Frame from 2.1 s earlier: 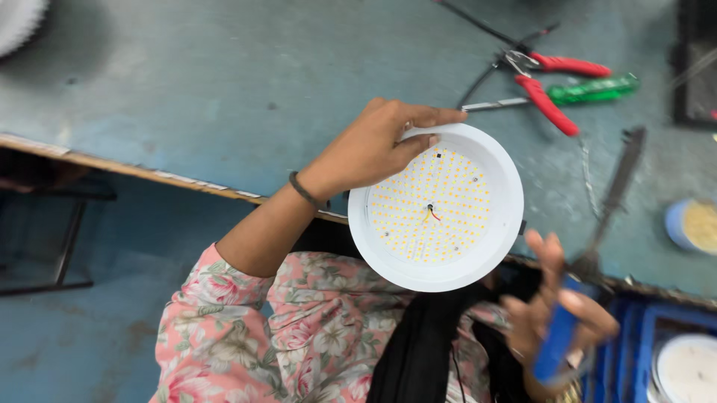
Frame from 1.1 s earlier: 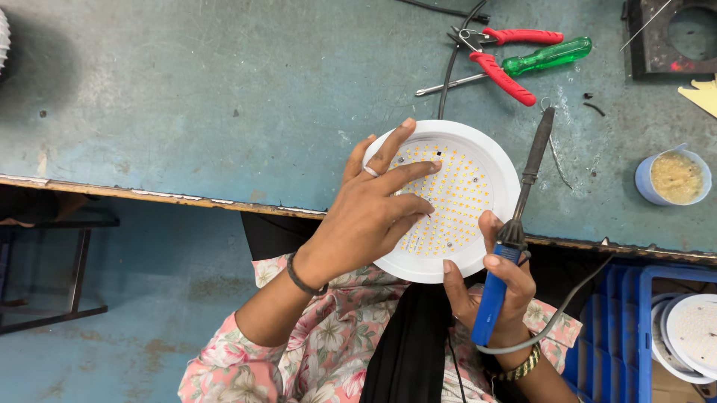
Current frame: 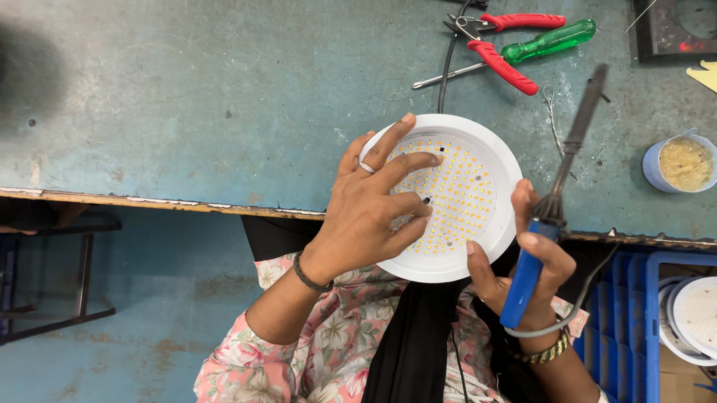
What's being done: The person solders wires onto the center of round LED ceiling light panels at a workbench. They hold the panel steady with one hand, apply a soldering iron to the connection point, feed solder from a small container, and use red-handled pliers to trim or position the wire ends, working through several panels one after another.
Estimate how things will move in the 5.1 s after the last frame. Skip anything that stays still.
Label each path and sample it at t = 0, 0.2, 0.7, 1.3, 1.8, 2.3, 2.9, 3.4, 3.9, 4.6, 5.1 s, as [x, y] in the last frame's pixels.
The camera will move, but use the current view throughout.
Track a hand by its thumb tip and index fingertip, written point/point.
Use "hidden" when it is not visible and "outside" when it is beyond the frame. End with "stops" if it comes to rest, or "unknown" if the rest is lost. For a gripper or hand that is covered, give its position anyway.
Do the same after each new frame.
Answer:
round white LED light panel: [439, 198] [442, 203] [452, 210] [438, 210] [438, 190] [436, 202] [426, 207] [422, 207] [426, 208] [416, 213] [442, 225]
blue-handled soldering iron: [549, 210] [543, 216] [552, 223] [562, 212] [542, 183] [525, 193] [519, 200] [511, 205] [524, 209] hidden hidden
left hand: [424, 221]/[416, 220] [422, 228]/[429, 215] [419, 220]/[431, 220] [386, 207]/[386, 173] [410, 137]/[440, 123] [422, 224]/[421, 217] [415, 221]/[411, 217] [405, 218]/[403, 215] [412, 217]/[408, 213] [412, 218]/[408, 209] [430, 226]/[426, 216]
right hand: [472, 245]/[524, 241] [473, 248]/[521, 241] [487, 253]/[533, 248] [490, 240]/[530, 239] [484, 228]/[515, 215] [479, 237]/[504, 220] [471, 243]/[501, 228] [466, 246]/[491, 233] [467, 243]/[502, 237] unknown

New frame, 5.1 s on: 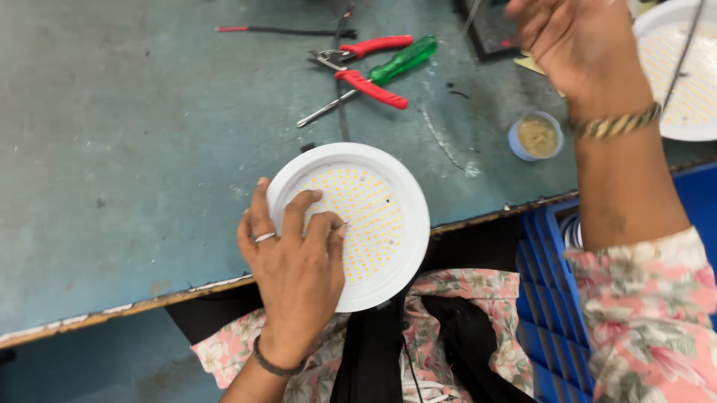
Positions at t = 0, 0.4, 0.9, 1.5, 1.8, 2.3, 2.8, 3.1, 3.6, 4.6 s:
round white LED light panel: [347, 226] [356, 223] [372, 217] [370, 214] [370, 211] [366, 212] stops
red-handled pliers: [361, 67] [361, 65] [467, 174] [426, 227] [424, 225] [414, 225] [411, 228] [407, 227] [405, 227] [396, 226]
left hand: [338, 231]/[331, 223] [350, 231]/[343, 220] [364, 225]/[353, 217] [366, 222]/[349, 217] [365, 221]/[349, 214] [364, 221]/[347, 214] [360, 220]/[345, 213] stops
right hand: outside [385, 113]/[361, 27] [485, 195]/[450, 155] [437, 228]/[444, 242] [437, 225]/[447, 235] [430, 229]/[440, 238] [430, 230]/[432, 235] [426, 229]/[429, 235] [430, 230]/[434, 234] [425, 233]/[423, 227]

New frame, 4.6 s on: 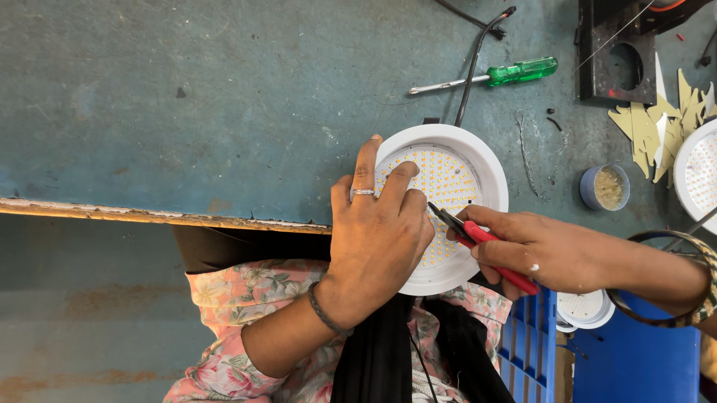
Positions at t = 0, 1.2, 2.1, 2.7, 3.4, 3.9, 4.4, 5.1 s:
round white LED light panel: [429, 209] [407, 203] [440, 206] [447, 206] [447, 206] [444, 207] [439, 210] [434, 210]
red-handled pliers: [483, 242] [473, 49] stops
small blue cup of flux: [605, 187] [605, 187] [491, 214] [484, 215] [481, 217] [485, 217] [567, 207] [578, 198]
left hand: [426, 216]/[408, 204] [399, 209]/[387, 204] [430, 211]/[418, 205] [437, 210]/[425, 205] [436, 212]/[425, 203] [436, 213]/[425, 204] [428, 216]/[415, 211] [418, 215]/[408, 211]
right hand: [475, 252]/[466, 245] [567, 210]/[645, 174] [459, 241]/[556, 184] [457, 240]/[542, 191] [456, 243]/[539, 192] [457, 244]/[543, 192] [524, 226]/[666, 212] [536, 218]/[641, 197]

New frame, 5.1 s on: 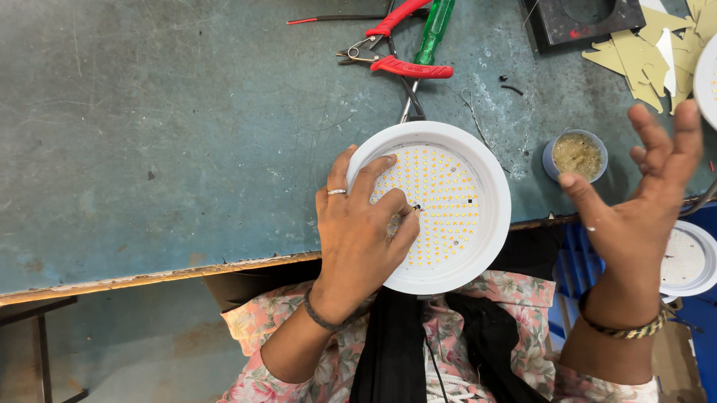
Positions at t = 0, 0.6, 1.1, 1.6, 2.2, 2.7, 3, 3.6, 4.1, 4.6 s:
round white LED light panel: [427, 207] [419, 204] [428, 202] [421, 211] [418, 215] [419, 214] [423, 211] [440, 204] stops
blue-handled soldering iron: hidden hidden hidden outside [651, 188] [662, 193] outside [655, 223] [579, 224] [565, 219]
left hand: [413, 216]/[401, 214] [412, 211]/[399, 208] [415, 209]/[406, 204] [414, 217]/[403, 213] [410, 222]/[399, 217] [411, 222]/[401, 218] [414, 218]/[406, 212] [427, 211]/[420, 206] stops
right hand: [562, 183]/[678, 129] outside outside outside [704, 172]/[693, 185] outside/[708, 190] outside outside [615, 218]/[633, 220] [603, 209]/[618, 217]

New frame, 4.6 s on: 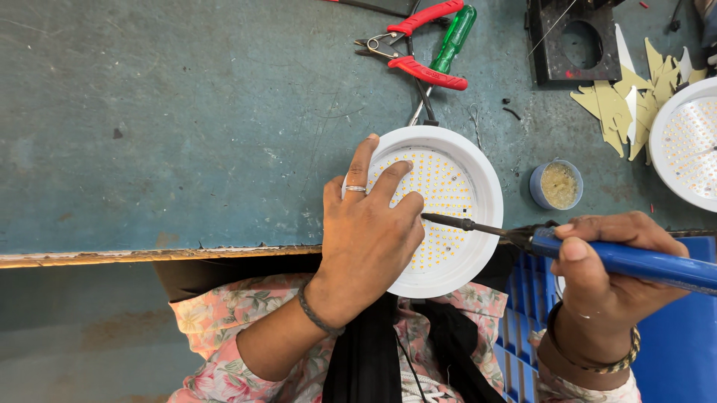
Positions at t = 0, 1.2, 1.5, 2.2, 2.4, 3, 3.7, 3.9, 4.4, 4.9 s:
round white LED light panel: [423, 212] [404, 214] [402, 214] [386, 208] [378, 205] [368, 200] [364, 207] [365, 195] [363, 188] [354, 186]
blue-handled soldering iron: [540, 240] [516, 246] [527, 244] [465, 179] [465, 189] [443, 174] [417, 202] [448, 205] [448, 156] [431, 158]
left hand: [415, 218]/[409, 211] [390, 218]/[390, 207] [386, 219]/[384, 209] [344, 245]/[326, 202] [342, 279]/[306, 234] [345, 242]/[341, 222] [351, 246]/[350, 214] [338, 223]/[340, 195] [355, 195]/[346, 173] [328, 188]/[328, 181]
right hand: [578, 235]/[584, 242] [541, 246]/[574, 247] [575, 259]/[572, 255] [437, 223]/[457, 208] [424, 232]/[450, 220] [416, 225]/[435, 203] [400, 246]/[409, 238] [395, 243]/[431, 237] [414, 211]/[434, 191] [403, 209]/[420, 191]

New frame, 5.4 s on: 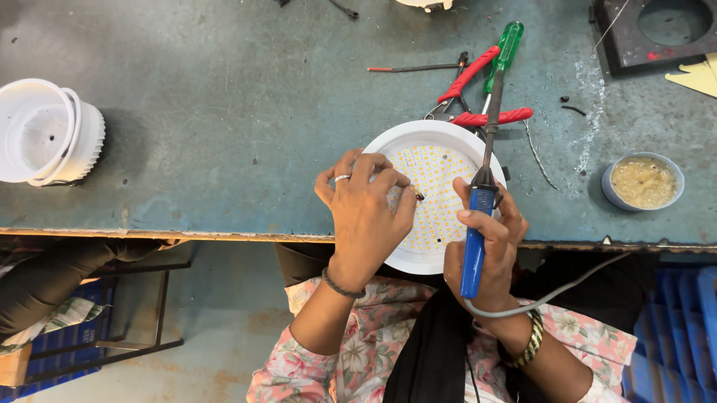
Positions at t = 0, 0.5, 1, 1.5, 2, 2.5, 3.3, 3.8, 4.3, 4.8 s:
round white LED light panel: [429, 197] [432, 196] [429, 197] [436, 198] [437, 202] [440, 206] [495, 223] stops
blue-handled soldering iron: [484, 184] [499, 171] [489, 190] [540, 208] [716, 293] outside [610, 182] [593, 192] [583, 193] [589, 196]
small blue cup of flux: [643, 182] [643, 182] [643, 182] [643, 182] [643, 182] [646, 188] [417, 201] [416, 206] stops
left hand: [408, 188]/[403, 187] [417, 214]/[426, 203] [425, 202]/[417, 197] [423, 206]/[417, 207] [422, 209]/[412, 212] [421, 215]/[418, 213] [482, 231]/[476, 227] [484, 231]/[477, 219] [485, 231]/[478, 219] [487, 228]/[480, 214]
right hand: [463, 234]/[465, 218] [473, 221]/[481, 201] [454, 241]/[475, 222] [475, 265]/[525, 241] [640, 247]/outside [629, 216]/[686, 196] [517, 263]/[574, 235] [512, 267]/[556, 241] stops

